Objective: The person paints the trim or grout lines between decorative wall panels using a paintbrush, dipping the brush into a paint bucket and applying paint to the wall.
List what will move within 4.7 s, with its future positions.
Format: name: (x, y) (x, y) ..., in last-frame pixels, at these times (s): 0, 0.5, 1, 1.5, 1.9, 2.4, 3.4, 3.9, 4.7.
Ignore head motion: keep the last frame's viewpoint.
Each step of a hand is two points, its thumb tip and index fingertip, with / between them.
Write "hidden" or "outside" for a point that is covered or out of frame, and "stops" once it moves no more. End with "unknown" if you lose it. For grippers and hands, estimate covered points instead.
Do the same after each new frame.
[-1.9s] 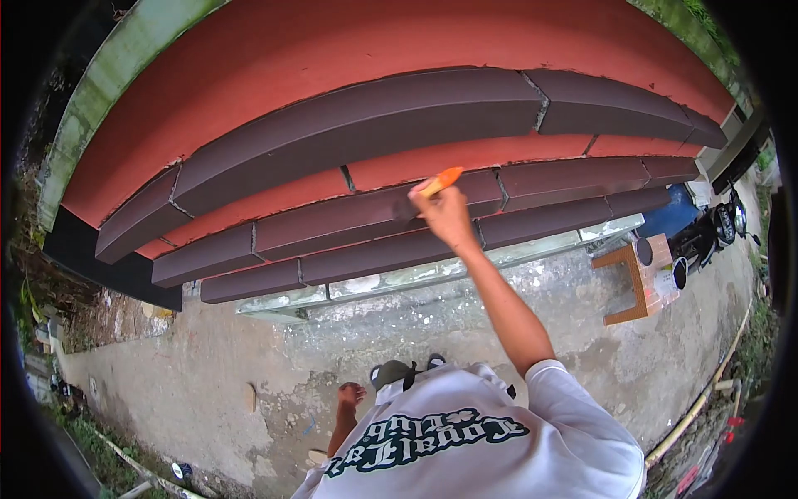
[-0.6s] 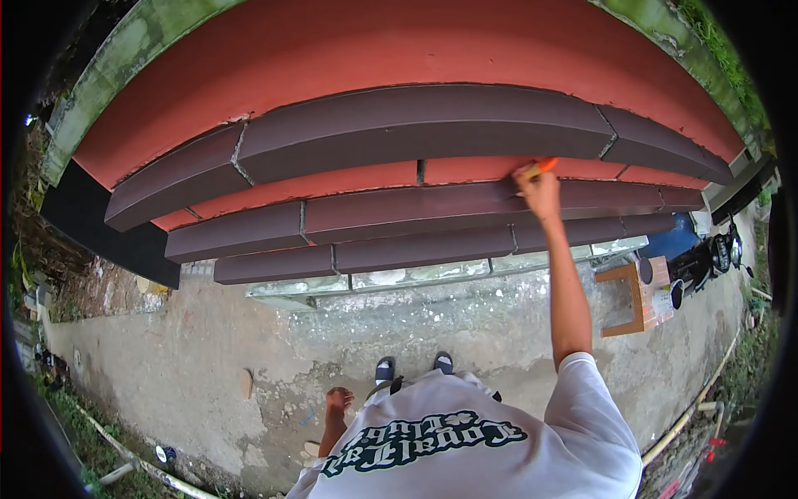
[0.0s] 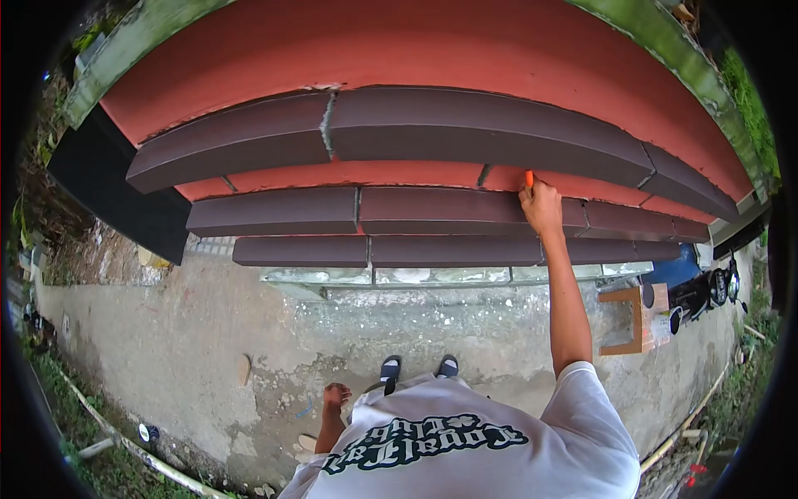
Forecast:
orange-handled paintbrush: (529, 183) (415, 181) (378, 177) (497, 183) (416, 190) (480, 196) (611, 204) (600, 194) (527, 182)
left hand: (339, 384)/(344, 385) (321, 393)/(326, 393) (316, 395)/(321, 395) (314, 390)/(319, 390) (318, 392)/(323, 392) (324, 392)/(329, 392) (377, 378)/(381, 379) (382, 380)/(386, 382) (360, 379)/(364, 379)
right hand: (524, 192)/(530, 181) (405, 184)/(411, 180) (364, 178)/(364, 178) (483, 187)/(487, 185) (408, 196)/(415, 188) (466, 199)/(467, 197) (604, 207)/(606, 206) (594, 196)/(595, 192) (518, 186)/(521, 186)

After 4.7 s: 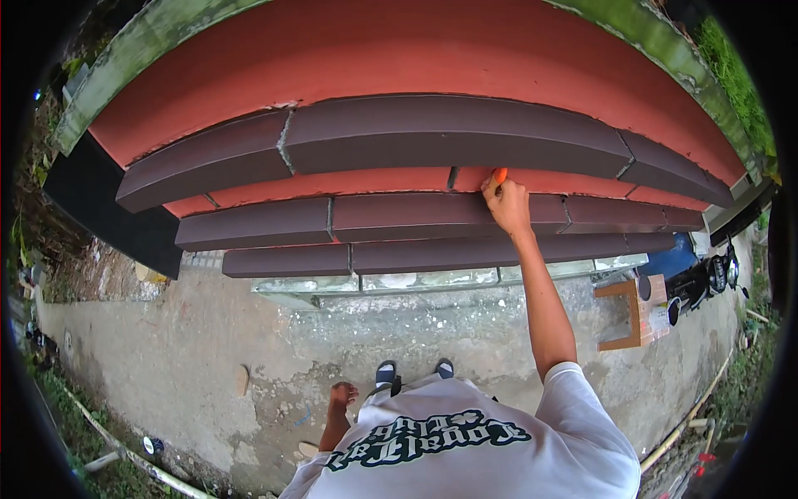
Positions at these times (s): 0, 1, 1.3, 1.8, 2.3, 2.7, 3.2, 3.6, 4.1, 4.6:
orange-handled paintbrush: (496, 181) (332, 187) (354, 187) (436, 183) (517, 187) (574, 193) (583, 192) (533, 190) (399, 192) (329, 200)
left hand: (348, 385)/(353, 385) (308, 398)/(313, 398) (308, 401)/(313, 401) (315, 390)/(320, 391) (341, 385)/(345, 386) (361, 384)/(365, 385) (363, 390)/(367, 391) (346, 387)/(350, 388) (315, 399)/(319, 399) (312, 410)/(317, 410)
right hand: (486, 185)/(490, 186) (323, 188)/(327, 188) (343, 185)/(345, 186) (424, 181)/(427, 183) (506, 186)/(507, 186) (564, 190)/(566, 190) (573, 197)/(579, 196) (520, 195)/(526, 193) (388, 198)/(394, 198) (317, 206)/(324, 204)

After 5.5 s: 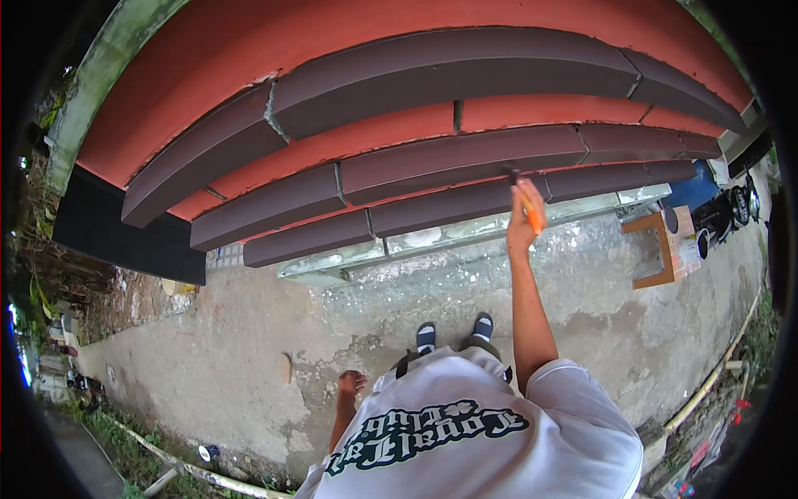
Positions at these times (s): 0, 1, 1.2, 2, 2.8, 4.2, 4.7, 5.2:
orange-handled paintbrush: (526, 203) (532, 199) (532, 200) (584, 188) (574, 193) (545, 204) (550, 199) (576, 194)
left hand: (355, 371)/(360, 372) (405, 358)/(410, 359) (405, 362)/(409, 363) (411, 354)/(414, 356) (410, 362)/(413, 363) (417, 354)/(421, 356) (419, 350)/(423, 352) (403, 343)/(407, 346)
right hand: (515, 191)/(519, 184) (525, 196)/(527, 194) (529, 197)/(531, 196) (579, 183)/(580, 183) (568, 185)/(568, 187) (540, 202)/(540, 204) (543, 196)/(544, 195) (571, 189)/(570, 190)

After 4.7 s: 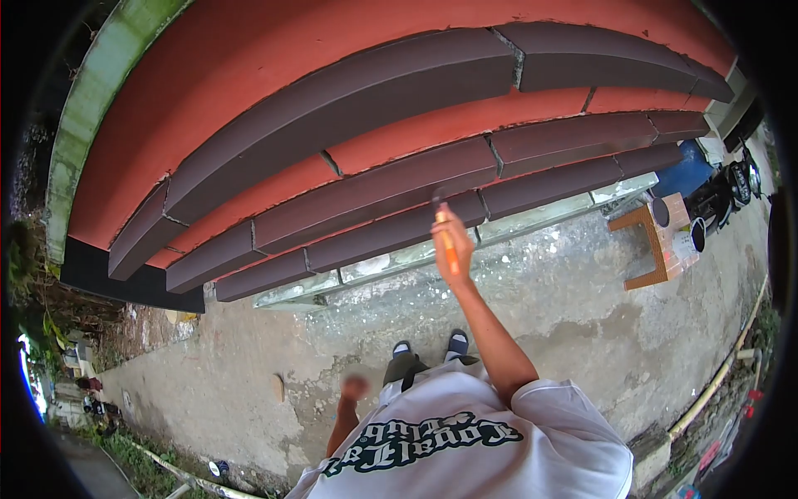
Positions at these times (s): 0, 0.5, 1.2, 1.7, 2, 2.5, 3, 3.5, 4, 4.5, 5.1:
orange-handled paintbrush: (445, 232) (476, 222) (445, 237) (416, 242) (370, 251) (396, 234) (382, 237) (322, 265) (413, 239) (382, 251) (282, 283)
left hand: (359, 376)/(364, 379) (346, 369)/(350, 372) (320, 372)/(324, 375) (317, 372)/(321, 375) (315, 375)/(320, 377) (317, 364)/(321, 365) (319, 364)/(323, 366) (324, 379)/(328, 382) (324, 384)/(328, 386) (313, 361)/(317, 363) (294, 356)/(297, 359)
right hand: (436, 229)/(436, 229) (469, 217)/(468, 218) (429, 229)/(426, 231) (410, 235)/(407, 236) (363, 247)/(361, 251) (391, 230)/(388, 233) (376, 234)/(376, 234) (319, 268)/(319, 268) (404, 233)/(409, 231) (374, 246)/(378, 242) (276, 279)/(274, 274)

